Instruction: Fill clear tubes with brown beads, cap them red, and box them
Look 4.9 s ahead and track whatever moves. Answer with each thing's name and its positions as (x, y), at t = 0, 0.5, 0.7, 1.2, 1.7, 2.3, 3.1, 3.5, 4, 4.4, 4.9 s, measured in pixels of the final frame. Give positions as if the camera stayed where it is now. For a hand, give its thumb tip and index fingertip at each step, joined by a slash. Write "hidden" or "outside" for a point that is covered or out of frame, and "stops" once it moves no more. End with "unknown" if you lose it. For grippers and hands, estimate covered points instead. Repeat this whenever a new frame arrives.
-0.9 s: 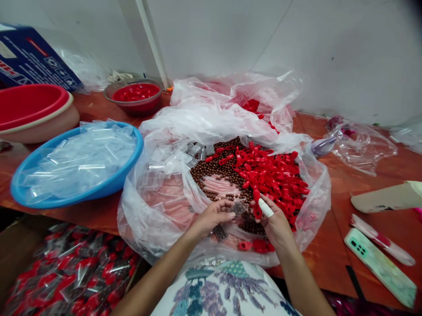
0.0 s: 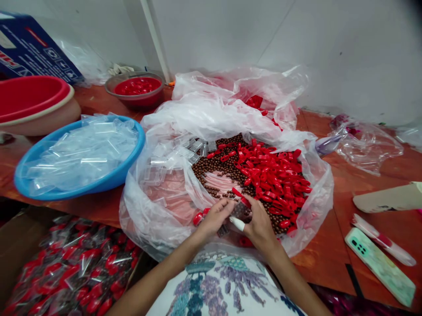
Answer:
clear plastic tube: (240, 212) (227, 223) (227, 223) (225, 230) (201, 225) stops
red tube cap: (245, 202) (228, 211) (228, 211) (227, 218) (203, 213) stops
clear plastic tube: hidden hidden hidden hidden hidden (168, 186) (231, 199) (247, 208) (248, 209) (242, 208) (247, 211)
left hand: (235, 205)/(238, 206) (229, 196)/(242, 208) (230, 199)/(243, 217) (230, 208)/(241, 213) (166, 204)/(172, 194) (168, 193)/(167, 191) (229, 196)/(232, 193) (244, 205)/(246, 202) (245, 206)/(246, 202) (242, 207)/(238, 202) (245, 214)/(238, 208)
right hand: (238, 218)/(242, 196) (232, 228)/(233, 209) (233, 227)/(238, 203) (233, 231)/(228, 212) (211, 244)/(212, 212) (269, 228)/(260, 217) (270, 230)/(261, 219) (275, 229)/(268, 219) (263, 242)/(250, 237) (264, 222)/(263, 208) (267, 219)/(264, 205)

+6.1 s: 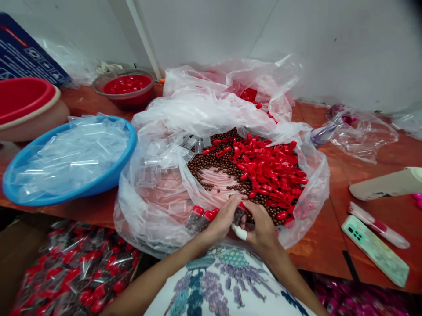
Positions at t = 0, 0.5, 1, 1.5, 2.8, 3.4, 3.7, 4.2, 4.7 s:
clear plastic tube: (238, 216) (237, 217) (233, 218) (213, 232) (191, 221) stops
red tube cap: (242, 206) (241, 206) (236, 208) (213, 218) (191, 211) stops
clear plastic tube: hidden hidden hidden hidden (250, 205) (256, 207) (258, 206) (237, 195) (237, 197)
left hand: (239, 197)/(248, 196) (233, 196)/(248, 202) (233, 199)/(242, 196) (190, 208)/(193, 198) (250, 210)/(249, 200) (256, 210)/(255, 200) (258, 211)/(255, 200) (239, 203)/(237, 192) (237, 201)/(238, 191)
right hand: (239, 224)/(244, 203) (246, 221)/(247, 200) (233, 224)/(235, 202) (215, 247)/(212, 214) (281, 220)/(274, 212) (283, 219)/(275, 210) (281, 217)/(273, 208) (255, 185)/(254, 175) (248, 198)/(248, 184)

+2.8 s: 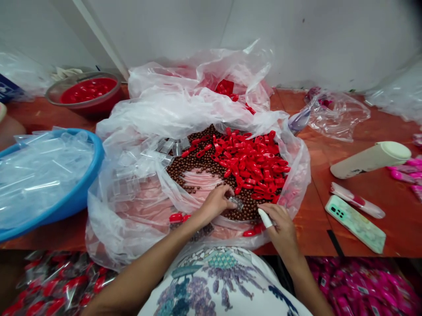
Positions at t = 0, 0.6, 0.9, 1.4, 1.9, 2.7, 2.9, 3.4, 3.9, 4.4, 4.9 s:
clear plastic tube: (235, 203) (241, 204) (241, 204) (216, 197) (217, 199) (219, 207) (218, 206) (212, 219) (211, 222) (205, 226) (204, 232)
red tube cap: hidden hidden hidden hidden (232, 193) (226, 199) (224, 200) (214, 211) (213, 210) (206, 215) (208, 223)
left hand: (235, 208)/(234, 197) (240, 207)/(239, 197) (240, 209)/(238, 197) (217, 205)/(217, 193) (216, 203)/(218, 192) (222, 211)/(223, 200) (222, 210)/(222, 201) (207, 191)/(227, 201) (213, 198)/(224, 211) (205, 205)/(218, 192) (208, 215)/(217, 199)
right hand: (264, 214)/(258, 207) (267, 212)/(259, 205) (265, 211)/(257, 202) (237, 182)/(235, 172) (229, 198)/(229, 183) (220, 216)/(222, 188) (223, 213)/(219, 191) (216, 228)/(212, 206) (216, 229)/(214, 204) (215, 229)/(218, 207) (218, 229)/(208, 218)

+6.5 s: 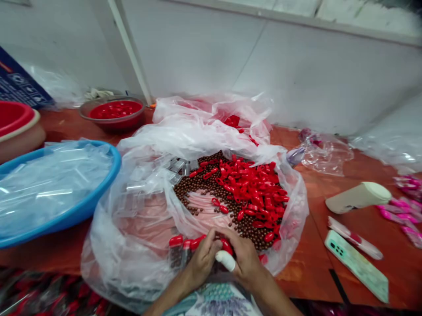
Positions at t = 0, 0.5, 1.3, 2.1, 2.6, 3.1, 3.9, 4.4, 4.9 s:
clear plastic tube: (220, 250) (214, 255) hidden (209, 244) (203, 238) (198, 232) (213, 238) (212, 241) (218, 241)
red tube cap: hidden hidden hidden (222, 210) (221, 208) (221, 222) (217, 225) (214, 229) (220, 229)
left hand: (221, 240)/(226, 242) (211, 237)/(217, 250) unknown
right hand: (221, 257)/(217, 237) (218, 250)/(214, 240) (210, 191)/(203, 191) (238, 219)/(232, 213) (219, 208)/(216, 202) (227, 222)/(225, 215) (222, 229)/(216, 220) (215, 248)/(216, 222) (224, 235)/(218, 223)

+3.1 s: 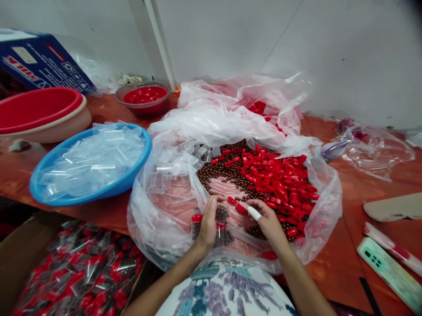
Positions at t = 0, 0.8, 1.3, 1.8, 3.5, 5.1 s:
clear plastic tube: (221, 215) (235, 222) (235, 225) (241, 226) (247, 227) (244, 223)
red tube cap: (241, 209) (240, 211) (237, 214) (242, 215) (248, 216) (243, 212)
left hand: (216, 201)/(224, 201) (230, 206)/(241, 208) unknown
right hand: (249, 210)/(246, 203) (245, 216)/(239, 206) (236, 231)/(240, 208) (246, 222)/(241, 210) (244, 232)/(247, 212) (244, 235)/(251, 209)

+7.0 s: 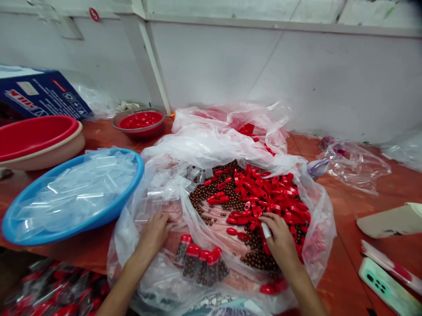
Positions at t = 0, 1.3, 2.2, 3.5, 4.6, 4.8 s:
clear plastic tube: hidden (189, 216) (223, 216) (241, 222) (237, 237) (238, 239)
red tube cap: hidden hidden hidden (268, 242) (248, 236) (248, 237)
left hand: (170, 223)/(172, 221) (197, 222)/(192, 206) (218, 218)/(217, 213) (243, 225)/(241, 214) (241, 245)/(240, 230) (243, 249)/(239, 235)

